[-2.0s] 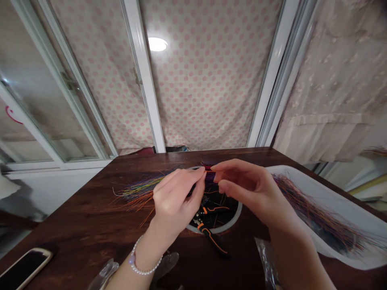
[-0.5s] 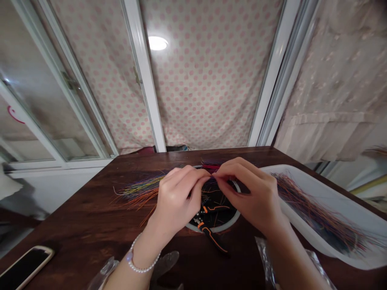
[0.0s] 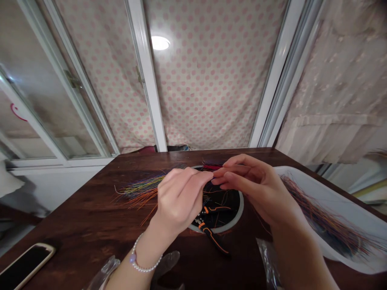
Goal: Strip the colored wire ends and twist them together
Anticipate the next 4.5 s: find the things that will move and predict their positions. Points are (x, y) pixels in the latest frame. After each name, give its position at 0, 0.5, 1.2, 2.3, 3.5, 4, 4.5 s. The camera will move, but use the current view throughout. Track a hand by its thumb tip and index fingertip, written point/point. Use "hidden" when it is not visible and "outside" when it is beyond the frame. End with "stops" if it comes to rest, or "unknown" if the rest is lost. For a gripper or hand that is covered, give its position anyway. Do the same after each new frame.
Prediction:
thin orange wire: (213, 175) (214, 177) (212, 177) (215, 179) (216, 184) (218, 190) (217, 190)
left hand: (201, 176)/(214, 178) (201, 173)/(213, 180) (205, 175)/(208, 181) (200, 175)/(212, 184) (216, 183)/(212, 192) (204, 190)/(213, 191) (199, 182)/(213, 188)
right hand: (222, 174)/(226, 169) (222, 177)/(227, 168) (227, 177)/(215, 187) (223, 176)/(216, 178) (232, 188)/(226, 200) (222, 182)/(219, 185) (219, 197)/(220, 199)

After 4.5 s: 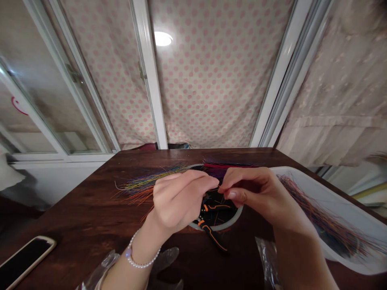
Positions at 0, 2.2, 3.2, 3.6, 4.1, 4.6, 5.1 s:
thin orange wire: (219, 188) (230, 169) (222, 183) (221, 187) (223, 191) (189, 175) (184, 185)
right hand: (221, 195)/(221, 197) (245, 174)/(242, 177) (225, 187)/(224, 185) (224, 186)/(221, 190) (225, 186)/(223, 190) (198, 189)/(192, 181) (184, 190)/(181, 207)

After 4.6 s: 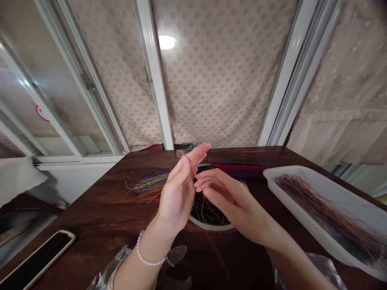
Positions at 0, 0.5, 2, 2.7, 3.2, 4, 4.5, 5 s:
thin orange wire: (194, 174) (190, 183) (182, 189) hidden hidden hidden hidden hidden
thin orange wire: hidden hidden hidden hidden (181, 179) (196, 170) (210, 163) (216, 166)
left hand: (188, 152)/(206, 146) (180, 148)/(195, 140) (159, 149)/(177, 140) (132, 145)/(108, 174) (124, 146)/(100, 178) (182, 158)/(179, 161) (208, 165)/(210, 166) (210, 167)/(214, 172)
right hand: (204, 187)/(198, 180) (190, 188)/(187, 205) (194, 198)/(205, 213) (295, 189)/(297, 186) (192, 184)/(193, 178) (202, 167)/(204, 166) (215, 161)/(213, 164) (219, 164)/(217, 165)

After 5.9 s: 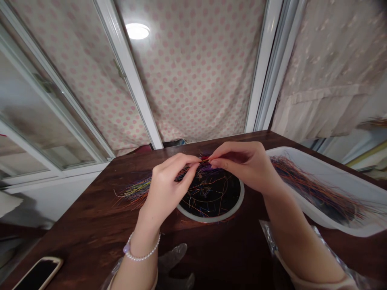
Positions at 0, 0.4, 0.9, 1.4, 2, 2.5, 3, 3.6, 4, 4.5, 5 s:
thin orange wire: (204, 161) (204, 162) (200, 164) (200, 169) (209, 160) (228, 177) (194, 150) (205, 163) (207, 165) (205, 164) (195, 159)
left hand: (198, 165)/(202, 165) (200, 164)/(205, 166) (197, 164)/(200, 168) (195, 165)/(199, 172) (188, 159)/(189, 163) (184, 154)/(184, 159) (189, 156)/(189, 162) (204, 167)/(208, 170) (206, 170)/(211, 173) (203, 168)/(207, 173) (199, 164)/(205, 167)
right hand: (209, 163)/(209, 162) (206, 163)/(205, 163) (203, 165)/(203, 167) (202, 171)/(207, 154) (237, 131)/(243, 135) (260, 122)/(258, 125) (220, 152)/(212, 148) (207, 163)/(206, 163) (208, 163)/(209, 163) (207, 163)/(207, 161) (206, 171)/(210, 172)

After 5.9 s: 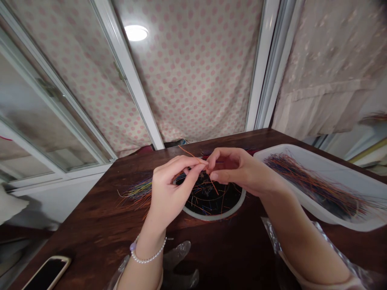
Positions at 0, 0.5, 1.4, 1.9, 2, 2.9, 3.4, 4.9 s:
thin orange wire: (204, 165) (205, 162) (202, 164) (208, 162) (207, 163) (196, 156) (206, 168) (222, 193)
left hand: (201, 164)/(208, 168) (200, 162)/(204, 170) (194, 160)/(203, 164) (202, 164)/(209, 165) (201, 164)/(208, 165) (178, 152)/(181, 151) (199, 162)/(203, 162) (206, 191)/(220, 193)
right hand: (206, 185)/(213, 171) (209, 163)/(209, 167) (211, 172)/(216, 157) (210, 165)/(213, 155) (208, 167)/(211, 153) (215, 161)/(217, 148) (208, 168)/(209, 170) (214, 196)/(213, 195)

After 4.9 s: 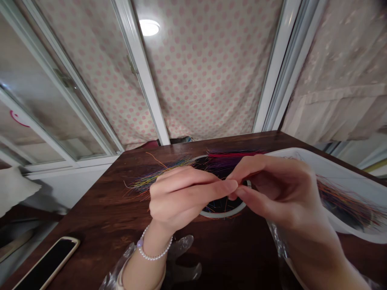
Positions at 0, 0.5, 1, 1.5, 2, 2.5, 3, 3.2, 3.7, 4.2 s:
thin orange wire: (236, 187) (238, 186) (236, 183) (238, 184) (239, 184) (240, 183) (239, 183) (238, 179) (225, 168) (222, 166)
left hand: (218, 185)/(234, 187) (221, 186)/(233, 189) (226, 184)/(233, 185) (228, 186)/(236, 186) (228, 185)/(238, 188) (228, 185)/(238, 188) (230, 186)/(239, 187) (231, 184)/(239, 183) (218, 165)/(221, 170) (217, 165)/(220, 175)
right hand: (228, 190)/(229, 188) (231, 191)/(231, 192) (233, 187)/(244, 181) (236, 185)/(248, 193) (239, 181)/(258, 191) (238, 179)/(256, 192) (234, 183)/(253, 188) (230, 182)/(247, 180) (230, 171)/(230, 167) (226, 169)/(230, 172)

